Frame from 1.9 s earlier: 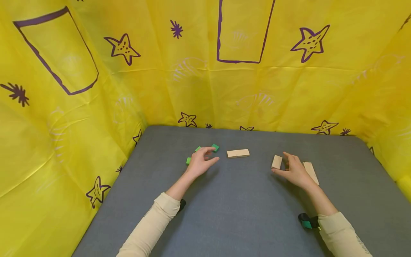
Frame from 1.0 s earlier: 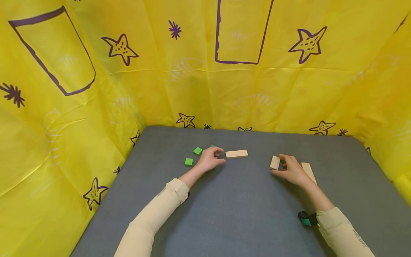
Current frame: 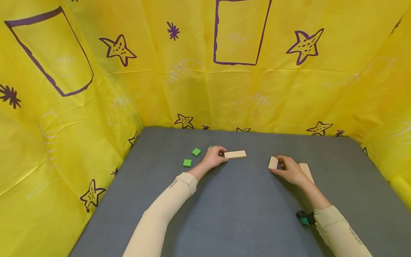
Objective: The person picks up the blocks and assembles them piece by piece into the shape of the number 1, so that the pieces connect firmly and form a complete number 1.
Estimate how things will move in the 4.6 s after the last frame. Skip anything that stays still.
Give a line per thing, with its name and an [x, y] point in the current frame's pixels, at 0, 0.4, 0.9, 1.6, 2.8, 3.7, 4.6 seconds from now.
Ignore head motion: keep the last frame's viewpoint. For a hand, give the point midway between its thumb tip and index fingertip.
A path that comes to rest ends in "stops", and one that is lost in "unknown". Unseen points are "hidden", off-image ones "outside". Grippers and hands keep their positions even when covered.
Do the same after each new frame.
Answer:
light wooden rectangular block: [235, 154] [235, 155] [234, 157] [232, 163] [234, 180] [236, 202] [237, 214]
left hand: [225, 156] [226, 156] [225, 158] [222, 164] [223, 182] [225, 204] [225, 216]

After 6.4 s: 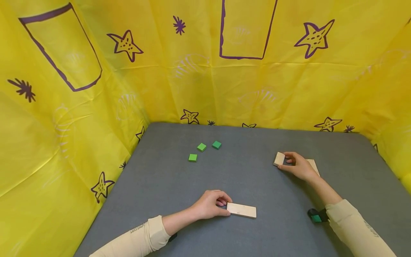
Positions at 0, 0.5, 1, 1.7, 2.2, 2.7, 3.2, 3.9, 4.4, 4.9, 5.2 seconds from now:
light wooden rectangular block: [279, 159] [278, 161] [275, 164] [266, 171] [258, 177] [250, 183] [245, 189] [242, 194] stops
right hand: [281, 161] [280, 162] [276, 165] [267, 172] [259, 179] [252, 185] [246, 192] [243, 197] stops

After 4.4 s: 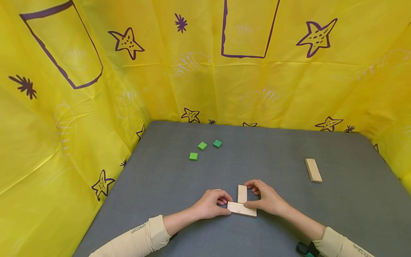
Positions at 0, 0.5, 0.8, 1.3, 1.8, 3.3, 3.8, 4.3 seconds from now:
right hand: [243, 197] [243, 196] [244, 196] [248, 193] [255, 191] [285, 177] [297, 168] [309, 164]

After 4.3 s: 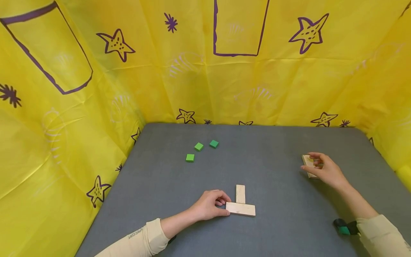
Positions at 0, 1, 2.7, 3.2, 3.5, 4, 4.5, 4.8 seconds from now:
light wooden rectangular block: [310, 166] [310, 164] [309, 165] [305, 164] [302, 164] [297, 163] [289, 163] [282, 164]
right hand: [305, 161] [309, 165] [310, 167] [306, 166] [302, 165] [297, 165] [289, 164] [282, 164]

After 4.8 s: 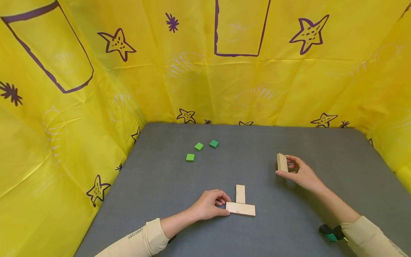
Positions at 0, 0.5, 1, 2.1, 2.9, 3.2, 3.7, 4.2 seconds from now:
light wooden rectangular block: [283, 163] [272, 164] [259, 165] [242, 171] stops
right hand: [282, 165] [271, 165] [257, 166] [238, 173] stops

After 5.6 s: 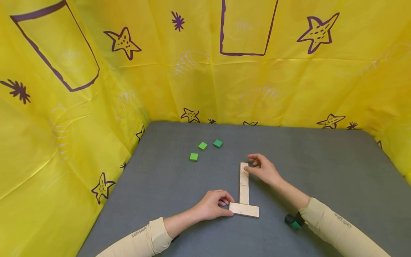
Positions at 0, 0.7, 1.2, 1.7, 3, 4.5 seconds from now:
right hand: [245, 163] [239, 157] [232, 153] [228, 150] [218, 145] [217, 145]

